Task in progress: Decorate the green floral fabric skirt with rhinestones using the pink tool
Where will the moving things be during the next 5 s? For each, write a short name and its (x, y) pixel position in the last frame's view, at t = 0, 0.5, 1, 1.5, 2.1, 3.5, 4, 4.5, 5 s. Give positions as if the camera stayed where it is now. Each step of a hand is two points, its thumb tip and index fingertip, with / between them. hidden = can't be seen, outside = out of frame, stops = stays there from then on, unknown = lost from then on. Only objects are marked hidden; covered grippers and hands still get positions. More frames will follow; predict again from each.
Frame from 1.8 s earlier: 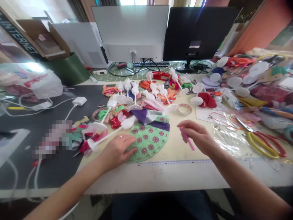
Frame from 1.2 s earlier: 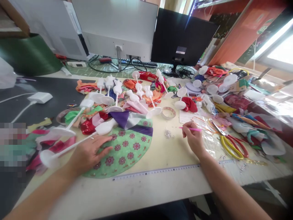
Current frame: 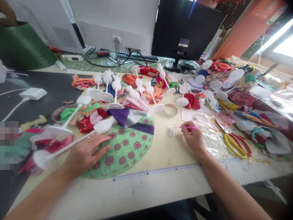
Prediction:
pink rhinestone pen: (189, 128) (188, 127) (189, 127) (191, 132) (149, 150) (145, 159) (146, 157) (148, 158) (150, 160)
left hand: (108, 146)/(110, 139) (108, 146)/(110, 139) (108, 146)/(110, 139) (110, 149)/(115, 144) (114, 159)/(117, 156) (119, 168)/(121, 167) (121, 162)/(123, 162) (123, 161)/(124, 162) (124, 161)/(125, 163)
right hand: (182, 126)/(182, 129) (182, 126)/(183, 129) (182, 125)/(182, 128) (181, 130)/(180, 132) (139, 151)/(140, 154) (136, 161)/(135, 164) (137, 159)/(136, 161) (139, 160)/(138, 160) (140, 162)/(139, 163)

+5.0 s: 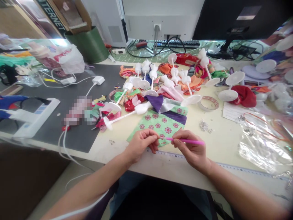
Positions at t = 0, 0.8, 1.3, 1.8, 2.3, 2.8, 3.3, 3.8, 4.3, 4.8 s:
pink rhinestone pen: (185, 141) (183, 143) (179, 139) (183, 135) (181, 133) (182, 132) (185, 140) (184, 141) (186, 144) (176, 148)
left hand: (160, 136)/(159, 139) (162, 136)/(161, 140) (171, 131)/(169, 139) (171, 130)/(168, 135) (170, 127)/(168, 132) (168, 125)/(166, 130) (164, 126)/(165, 129) (165, 125)/(165, 129) (155, 125)/(156, 128) (150, 155)/(155, 155)
right hand: (175, 140)/(173, 141) (174, 143)/(172, 142) (170, 137)/(167, 133) (173, 132)/(169, 131) (174, 131)/(168, 127) (177, 129)/(171, 122) (178, 137)/(176, 136) (177, 137)/(175, 137) (179, 141)/(177, 140) (169, 146)/(168, 148)

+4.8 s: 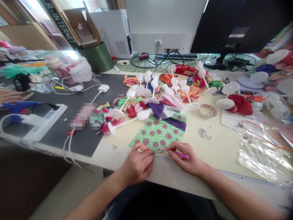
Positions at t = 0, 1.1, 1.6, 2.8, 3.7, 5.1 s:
pink rhinestone pen: (177, 153) (175, 156) (179, 148) (184, 155) (181, 158) (187, 154)
left hand: (151, 160)/(156, 160) (154, 160)/(158, 161) (155, 160)/(158, 160) (157, 145)/(159, 145) (158, 146)/(162, 147) (161, 151)/(163, 146)
right hand: (170, 151)/(169, 153) (169, 153)/(167, 155) (171, 145)/(173, 150) (176, 153)/(174, 154) (175, 156)/(172, 156) (180, 151)/(176, 150)

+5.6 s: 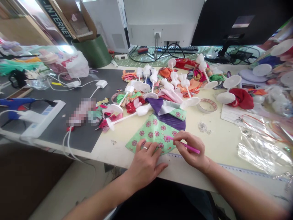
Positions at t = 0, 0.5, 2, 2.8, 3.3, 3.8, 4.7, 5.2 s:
pink rhinestone pen: (184, 145) (175, 130) (157, 127) (158, 128) (161, 126) (162, 126) (181, 127) (203, 134)
white cable: (69, 138) (69, 138) (69, 138) (69, 138) (69, 138) (69, 138) (69, 138) (69, 131)
left hand: (167, 164)/(163, 151) (148, 134)/(149, 131) (147, 132)/(147, 130) (151, 135)/(149, 127) (149, 134)/(148, 127) (147, 132)/(147, 128) (110, 119)/(111, 118) (79, 124)/(81, 122)
right hand: (176, 142)/(175, 142) (167, 127)/(166, 128) (153, 127)/(151, 127) (154, 127)/(152, 127) (156, 125)/(154, 126) (156, 125)/(154, 126) (174, 126)/(173, 127) (195, 131)/(195, 130)

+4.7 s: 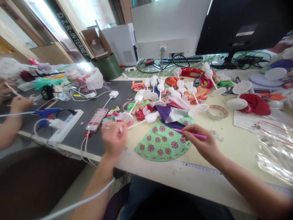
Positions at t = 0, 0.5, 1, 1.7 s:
pink rhinestone pen: (191, 134) (215, 141) (218, 142) (230, 144)
white cable: (86, 143) (87, 136) (82, 147) (87, 144)
left hand: (123, 125)/(124, 124) (95, 130)/(96, 128) (118, 120)/(120, 120) (91, 144)/(88, 137)
right hand: (183, 132)/(182, 133) (206, 138)/(206, 137) (207, 137)/(206, 137) (217, 138)/(217, 138)

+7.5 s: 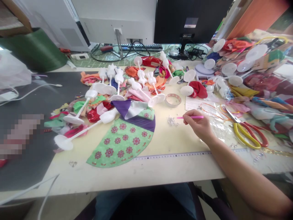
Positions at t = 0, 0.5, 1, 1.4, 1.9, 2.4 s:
pink rhinestone pen: (191, 117) (190, 119) (187, 122) (188, 123) (189, 122) (190, 122)
right hand: (184, 116)/(185, 120) (185, 117)/(186, 123) (182, 122)/(183, 127) stops

